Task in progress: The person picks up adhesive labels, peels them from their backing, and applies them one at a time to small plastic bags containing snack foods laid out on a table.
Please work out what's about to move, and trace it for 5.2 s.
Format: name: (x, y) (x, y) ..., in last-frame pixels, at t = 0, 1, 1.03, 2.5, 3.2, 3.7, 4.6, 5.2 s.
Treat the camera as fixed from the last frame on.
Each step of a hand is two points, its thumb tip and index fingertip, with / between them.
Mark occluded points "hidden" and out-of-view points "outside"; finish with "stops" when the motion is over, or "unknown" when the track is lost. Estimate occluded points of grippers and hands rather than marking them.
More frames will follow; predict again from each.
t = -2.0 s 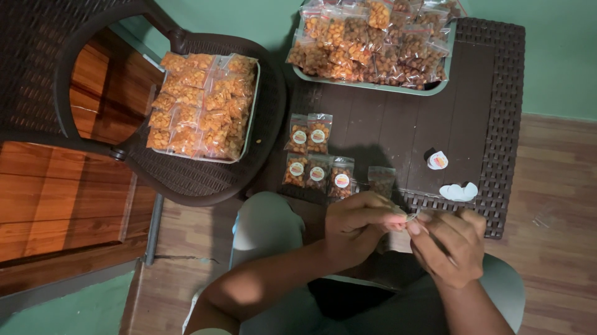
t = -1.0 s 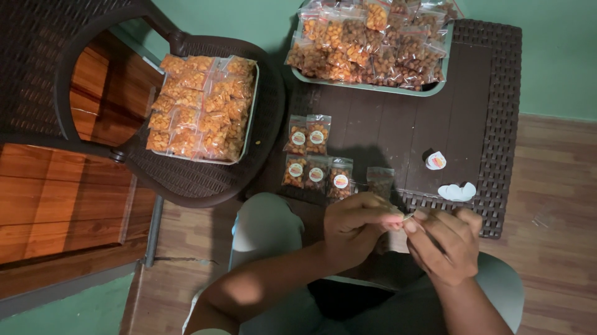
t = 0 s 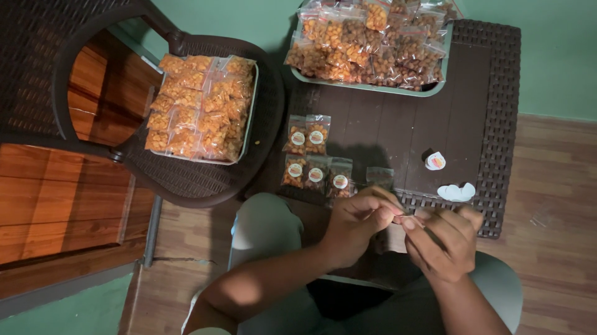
round printed sticker label: (402, 218) (406, 220) (406, 220) (406, 220) (403, 219) (402, 213) (388, 180) (380, 170)
white sticker backing paper: hidden hidden hidden hidden hidden hidden (400, 179) (435, 165)
left hand: (390, 212)/(400, 218) (390, 217)/(401, 219) (390, 217)/(401, 219) (392, 215)/(402, 216) (398, 214)/(402, 210) (397, 219)/(407, 199) (381, 180)/(383, 174) (370, 173)/(376, 162)
right hand: (409, 225)/(408, 221) (406, 220)/(408, 226) (406, 221)/(408, 226) (408, 224)/(411, 226) (403, 218)/(405, 213) (409, 209)/(410, 214) (409, 179)/(409, 184) (442, 165)/(445, 164)

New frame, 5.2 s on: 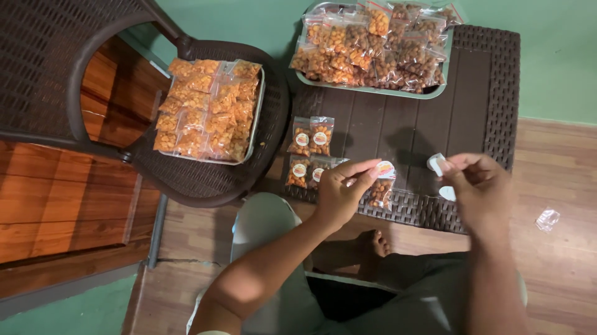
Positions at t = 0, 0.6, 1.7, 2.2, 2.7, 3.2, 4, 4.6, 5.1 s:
round printed sticker label: (383, 168) (383, 181) (383, 187) (386, 192) (384, 193) stops
white sticker backing paper: (437, 165) (463, 192) hidden hidden hidden hidden hidden hidden hidden
left hand: (374, 171)/(379, 161) (378, 183)/(380, 179) (378, 185)/(382, 173) (376, 195)/(382, 177) (376, 195)/(378, 191) (377, 199)/(378, 196) (378, 199)/(374, 200) (376, 200)/(373, 202) (370, 201)/(368, 206)
right hand: (444, 165)/(447, 164) (482, 189)/(465, 188) (395, 197)/(393, 189) (395, 196)/(392, 196) stops

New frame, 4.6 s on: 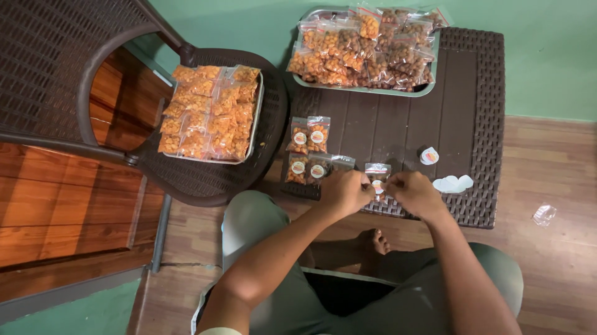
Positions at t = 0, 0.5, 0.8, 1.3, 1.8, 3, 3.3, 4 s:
small bag of brown snacks: (378, 183) (378, 183) (378, 183) (378, 183) (379, 184) (379, 174) (380, 169) (378, 169)
left hand: (370, 191)/(368, 193) (363, 190)/(362, 196) (370, 189)/(367, 186) (371, 191)/(369, 192) (373, 208)/(377, 189) (375, 180)/(369, 172) (374, 165)/(370, 160) (368, 163)/(372, 163)
right hand: (388, 190)/(385, 189) (388, 189)/(386, 189) (392, 188)/(389, 177) (389, 194)/(382, 182) (393, 193)/(393, 180) (384, 185)/(385, 171) (372, 176)/(376, 167) (380, 166)/(380, 167)

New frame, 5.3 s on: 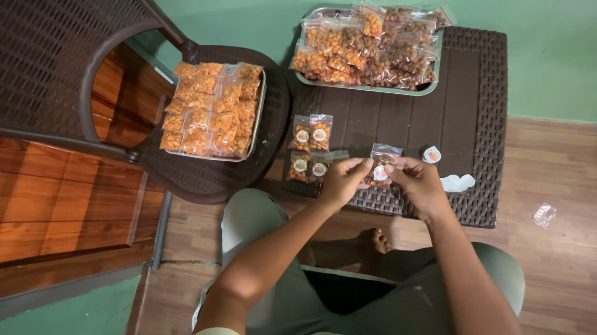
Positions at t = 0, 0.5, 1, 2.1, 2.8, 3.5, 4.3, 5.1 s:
round printed sticker label: (381, 173) (380, 172) (375, 169) (373, 172) (371, 174) (363, 171) (362, 175) (360, 176)
small bag of brown snacks: (382, 167) (382, 166) (377, 164) (374, 167) (371, 169) (362, 169) stops
left hand: (369, 160)/(371, 158) (370, 163)/(370, 158) (370, 163)/(365, 158) (367, 159)/(363, 154) (349, 148)/(349, 142) (348, 178)/(345, 164) (313, 176)/(317, 150) (323, 156)/(318, 143)
right hand: (382, 167)/(382, 162) (375, 167)/(377, 157) (370, 169)/(376, 157) (365, 171)/(370, 160) (369, 174)/(375, 166) (365, 173)/(373, 156) (364, 184)/(364, 167) (358, 177)/(364, 164)

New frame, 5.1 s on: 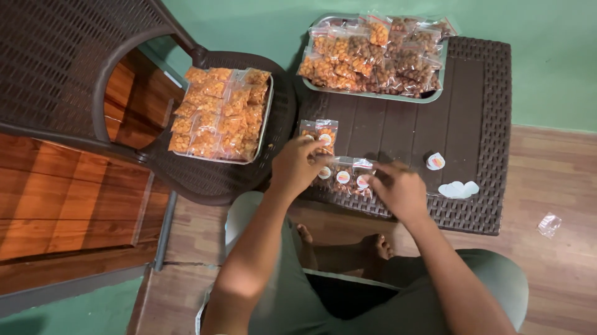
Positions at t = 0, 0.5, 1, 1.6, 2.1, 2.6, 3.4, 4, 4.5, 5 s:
small bag of orange snacks: (379, 32) (379, 32) (379, 32) (379, 32) (386, 23) (397, 37) (398, 177) (403, 181) (398, 177) (398, 177)
left hand: (329, 159)/(324, 147) (317, 135)/(318, 141) (339, 114)/(339, 106) (374, 1)/(374, 6) (380, 24)/(371, 28) (386, 50)/(388, 47) (391, 171)/(391, 168) (394, 186)/(394, 168) (376, 159)/(375, 144) (373, 156)/(375, 144)
right hand: (363, 180)/(369, 168) (399, 158)/(403, 156) (400, 144)/(406, 140) (409, 32)/(411, 52) (396, 40)/(402, 42) (400, 43)/(399, 50) (399, 180)/(401, 174) (407, 187)/(406, 179) (417, 170)/(426, 165) (445, 164)/(451, 156)

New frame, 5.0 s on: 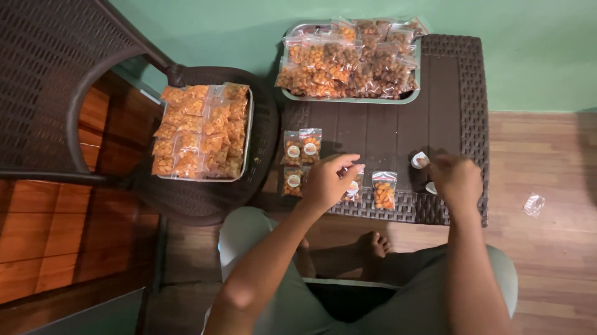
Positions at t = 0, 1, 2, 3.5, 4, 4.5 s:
round printed sticker label: (421, 160) (424, 159) (368, 175) stops
left hand: (358, 168)/(359, 156) (360, 168)/(359, 157) (363, 169)/(364, 166) (368, 174)/(367, 167) stops
right hand: (429, 166)/(434, 158) (425, 160)/(425, 160) (373, 172)/(370, 176) (367, 187)/(373, 168) stops

